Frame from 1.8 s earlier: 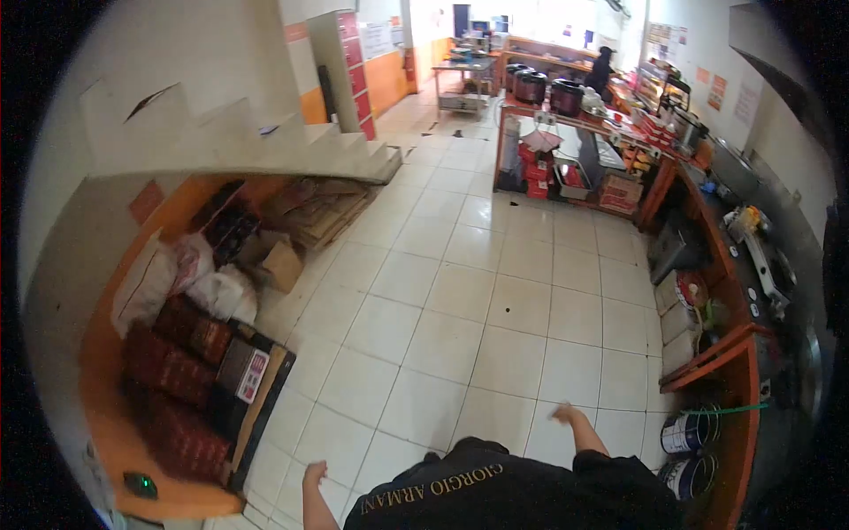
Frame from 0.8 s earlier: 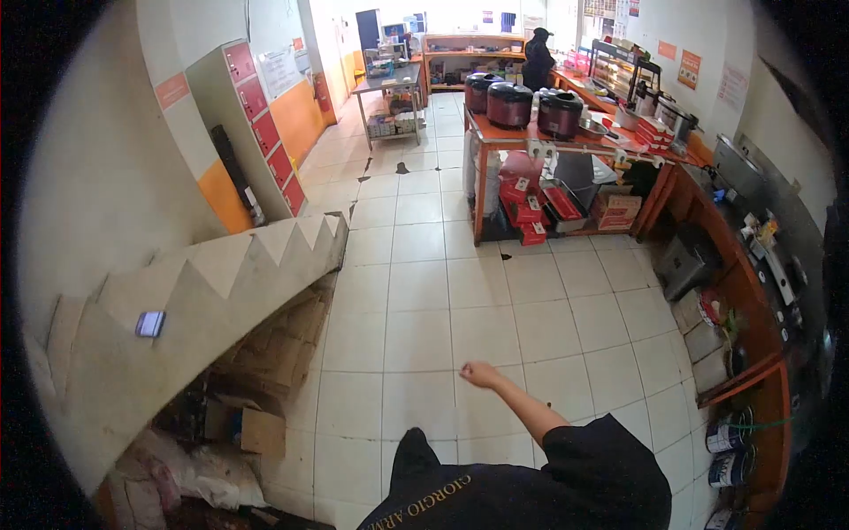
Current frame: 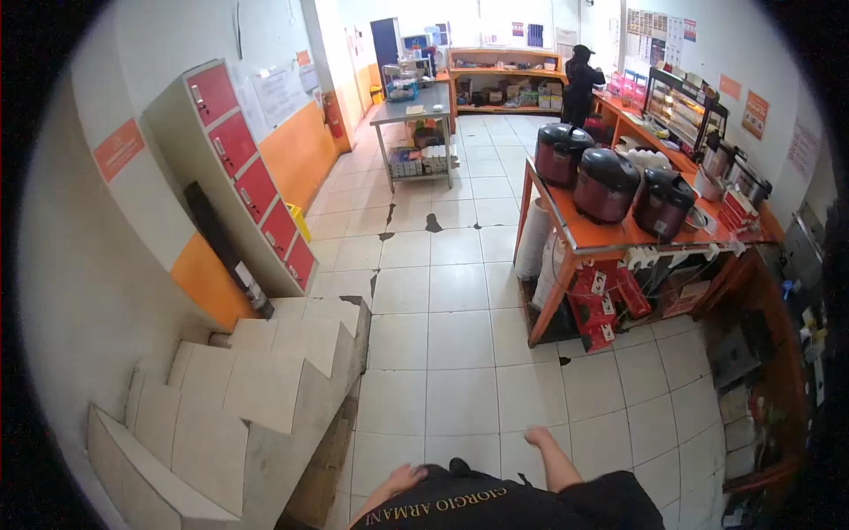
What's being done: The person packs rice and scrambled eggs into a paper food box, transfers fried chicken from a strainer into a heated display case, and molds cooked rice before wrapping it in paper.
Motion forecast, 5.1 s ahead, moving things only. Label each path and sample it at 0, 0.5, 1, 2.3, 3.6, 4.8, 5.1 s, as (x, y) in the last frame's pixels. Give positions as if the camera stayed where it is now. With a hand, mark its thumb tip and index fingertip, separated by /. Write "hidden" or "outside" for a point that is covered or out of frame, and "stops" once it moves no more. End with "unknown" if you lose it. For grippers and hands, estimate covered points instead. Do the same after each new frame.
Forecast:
red plastic cup mold: hidden hidden hidden hidden (690, 182) (712, 200) (714, 215)
pink rice paddle: hidden hidden hidden hidden (704, 171) (712, 185) (715, 186)
left hand: (423, 465)/(423, 458) (400, 323)/(400, 339) (421, 234)/(421, 241) (490, 143)/(489, 147) (599, 156)/(603, 158) (718, 163)/(724, 173) (723, 169)/(732, 178)
right hand: (521, 437)/(528, 441) (466, 323)/(470, 322) (512, 278)/(514, 283) (527, 170)/(530, 174) (631, 170)/(631, 172) (710, 178)/(710, 182) (713, 177)/(713, 179)

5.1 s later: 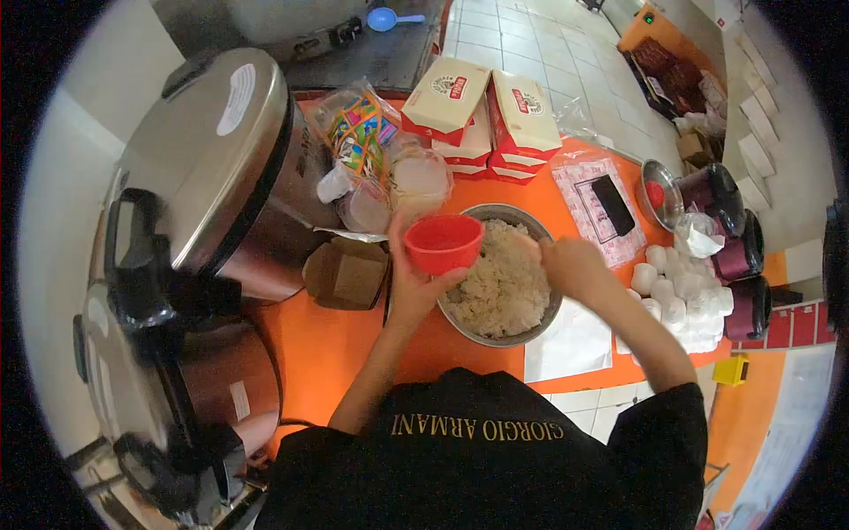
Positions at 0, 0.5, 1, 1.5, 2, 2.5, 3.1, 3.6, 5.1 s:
red plastic cup mold: (443, 244) (473, 237) (466, 247) (456, 231) (489, 272) (446, 249) (442, 242) (440, 253) (451, 252)
pink rice paddle: (531, 246) (514, 264) (499, 280) (490, 297) (528, 283) (526, 273) (476, 295) (540, 279) (516, 282)
molded rice portion: hidden hidden hidden hidden (515, 251) (484, 251) (477, 242) (487, 269) (512, 298)
left hand: (464, 268)/(408, 209) (484, 247)/(419, 197) (485, 262)/(424, 214) (481, 263)/(424, 216) (495, 324)/(510, 269) (478, 299)/(463, 237) (483, 280)/(446, 226) (476, 305)/(469, 243) (498, 318)/(508, 249)
right hand: (546, 265)/(547, 258) (494, 287)/(497, 290) (511, 277)/(516, 276) (501, 299)/(505, 300) (546, 308)/(553, 306) (540, 291)/(551, 284) (491, 301)/(500, 295) (547, 297)/(555, 291) (539, 315)/(533, 315)

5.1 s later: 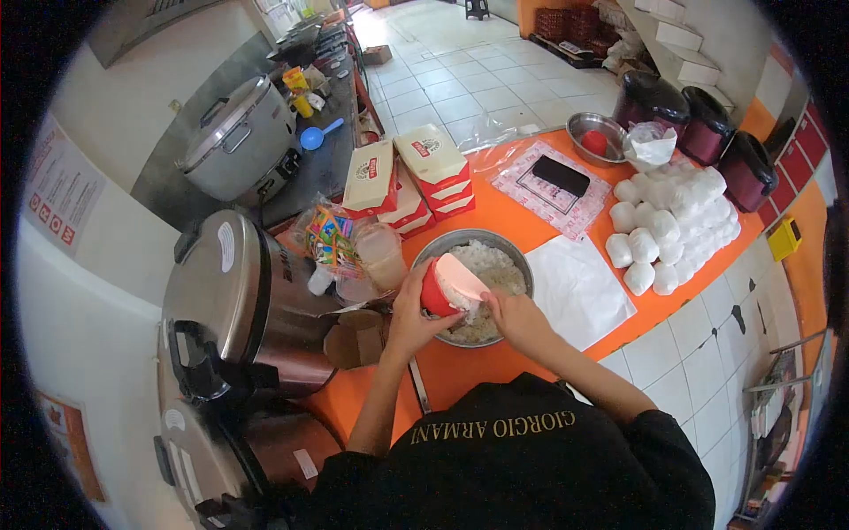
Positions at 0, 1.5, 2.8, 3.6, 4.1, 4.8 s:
red plastic cup mold: (439, 291) (420, 286) (420, 286) (416, 295) (450, 319) (580, 274)
pink rice paddle: (466, 282) (478, 307) (450, 285) (443, 302) (460, 310) (481, 319)
molded rice portion: (458, 294) (431, 285) (428, 286) (416, 291) (447, 316) (546, 300)
left hand: (458, 315)/(430, 260) (438, 321)/(394, 263) (450, 315)/(403, 256) (448, 317)/(392, 275) (473, 360)/(416, 285) (574, 357)/(578, 346)
right hand: (488, 296)/(494, 300) (498, 302)/(497, 336) (486, 298)/(488, 316) (471, 321)/(467, 342) (480, 311)/(462, 311) (577, 288)/(587, 251)

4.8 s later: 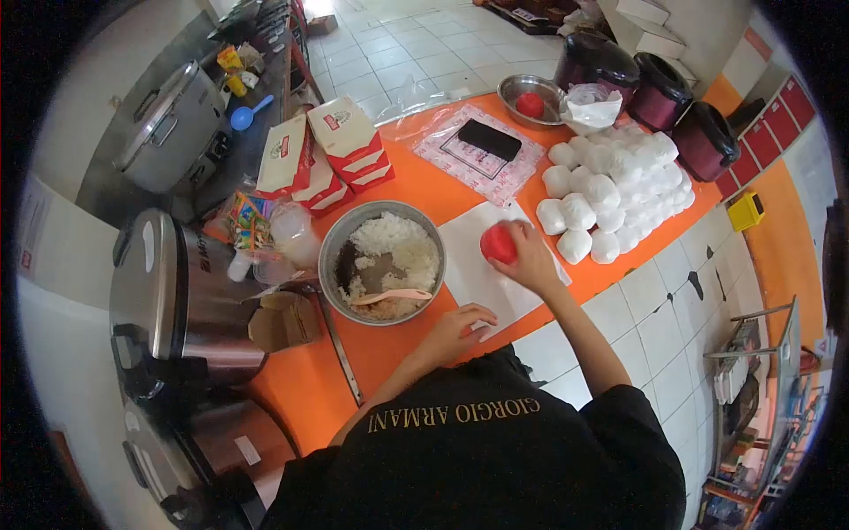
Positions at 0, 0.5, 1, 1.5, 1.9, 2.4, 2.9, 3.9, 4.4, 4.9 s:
red plastic cup mold: (499, 244) (508, 174) stops
molded rice portion: (455, 275) (512, 263) (512, 263) (512, 263) (512, 263) (512, 263) (527, 295) (526, 293) (520, 296) hidden
white wrapping paper sheet: (494, 272) (494, 272) (508, 258) (521, 256) (517, 263) (521, 283) (527, 295) (529, 294) (525, 293) (535, 297)
left hand: (490, 335)/(495, 323) (489, 324)/(487, 317) (491, 314)/(487, 309) (502, 307)/(501, 284) (492, 331)/(493, 316) (499, 351)/(499, 340) (480, 335)/(470, 331) (509, 307)/(494, 281) (517, 308)/(492, 280) (503, 312)/(506, 284)
right hand: (496, 259)/(506, 219) (508, 194)/(523, 175) (544, 295)/(537, 280) (550, 281)/(547, 268) (570, 294)/(568, 288) (563, 314)/(561, 306) (562, 280)/(559, 284) (565, 301)/(572, 305) (537, 255)/(540, 232) (560, 304)/(554, 304)

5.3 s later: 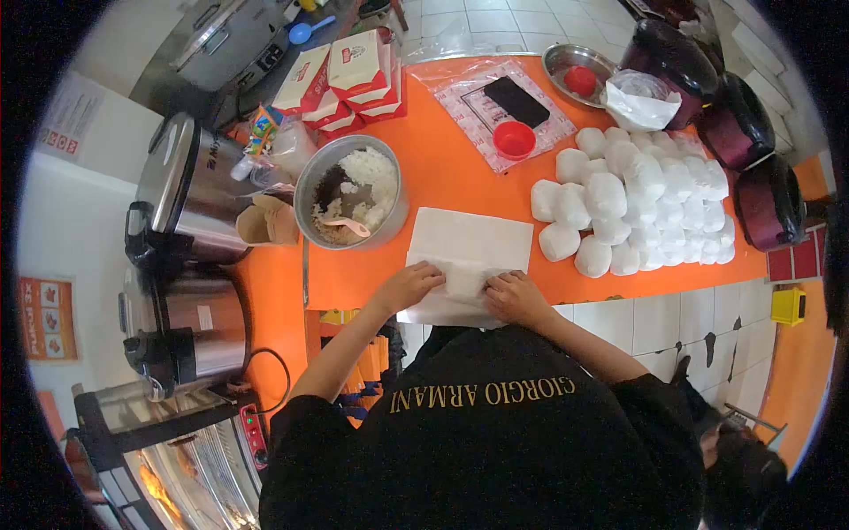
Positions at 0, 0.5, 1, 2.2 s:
white wrapping paper sheet: (464, 280) (469, 271) (474, 265) (498, 257)
left hand: (430, 289)/(440, 281) (450, 279)/(447, 257) (460, 270)/(454, 259) (469, 309)/(475, 285)
right hand: (492, 302)/(492, 294) (495, 261)/(495, 252) (495, 265)/(495, 256) (494, 247)/(509, 240)

